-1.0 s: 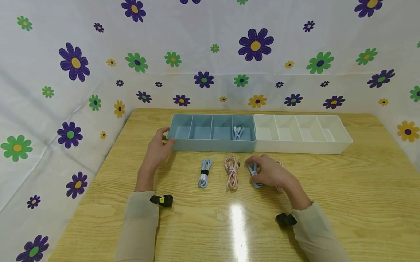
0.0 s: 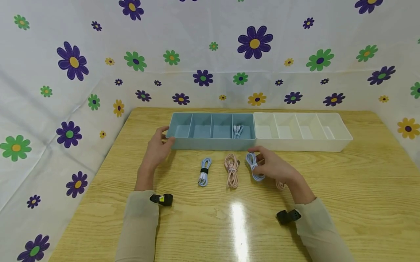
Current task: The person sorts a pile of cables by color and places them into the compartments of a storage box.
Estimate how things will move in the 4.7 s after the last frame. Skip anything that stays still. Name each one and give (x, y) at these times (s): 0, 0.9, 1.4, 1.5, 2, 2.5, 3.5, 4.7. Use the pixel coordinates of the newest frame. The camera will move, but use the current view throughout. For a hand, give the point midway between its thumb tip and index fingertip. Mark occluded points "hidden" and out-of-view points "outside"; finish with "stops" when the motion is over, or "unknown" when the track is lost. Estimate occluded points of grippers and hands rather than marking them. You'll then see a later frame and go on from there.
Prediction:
light blue coiled cable: (254, 166) (255, 157) (254, 159) (255, 159) (257, 154) stops
right hand: (241, 158) (243, 149) (243, 150) (244, 150) (245, 148) (245, 149) (244, 143) (246, 144)

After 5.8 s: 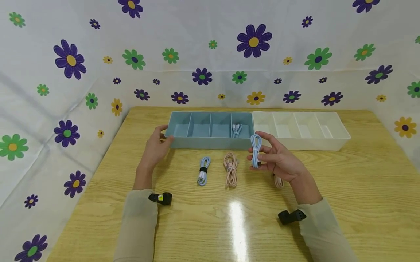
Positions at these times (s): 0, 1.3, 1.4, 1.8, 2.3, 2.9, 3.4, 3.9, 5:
light blue coiled cable: (256, 151) (247, 138) (245, 136) (236, 128) (232, 125) (224, 118) (219, 118) (216, 121) (214, 126)
right hand: (247, 143) (239, 131) (238, 129) (229, 123) (226, 119) (221, 107) (219, 107) (215, 109) (211, 116)

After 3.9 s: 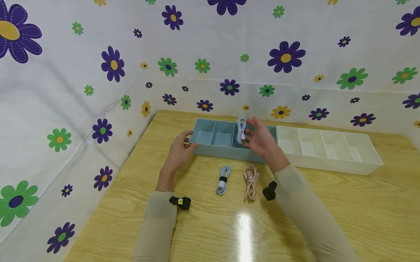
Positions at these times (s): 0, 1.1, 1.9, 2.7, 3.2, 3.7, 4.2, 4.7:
light blue coiled cable: (241, 130) (237, 136) (237, 137) stops
right hand: (240, 119) (235, 125) (233, 126) (234, 125) (234, 125) (235, 124) stops

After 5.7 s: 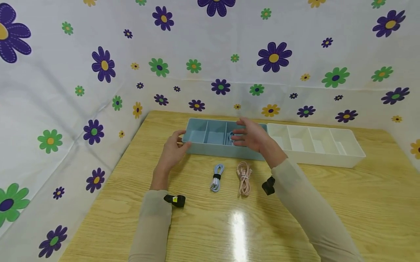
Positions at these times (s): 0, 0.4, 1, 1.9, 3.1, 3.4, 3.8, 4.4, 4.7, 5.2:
right hand: (231, 121) (237, 122) (255, 124) (268, 135) (263, 147) (261, 148) (259, 150) (246, 151) (236, 149) (227, 150)

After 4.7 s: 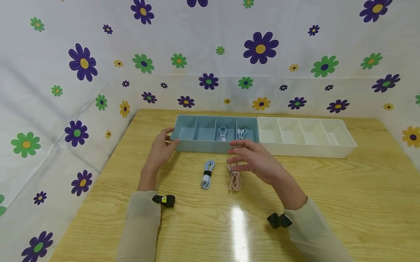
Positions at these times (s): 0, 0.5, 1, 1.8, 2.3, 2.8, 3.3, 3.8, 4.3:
right hand: (224, 145) (215, 147) (204, 153) (197, 163) (197, 167) (196, 167) (198, 162) stops

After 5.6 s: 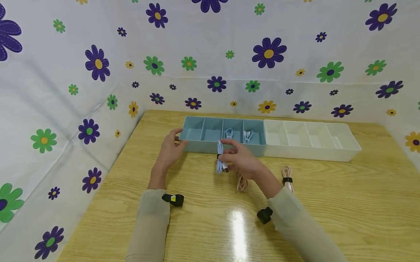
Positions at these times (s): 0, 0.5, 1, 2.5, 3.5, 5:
light blue coiled cable with black strap: (220, 157) (222, 156) (223, 153) (224, 145) (222, 136) (218, 125)
right hand: (213, 146) (216, 145) (218, 143) (218, 135) (220, 124) (214, 114)

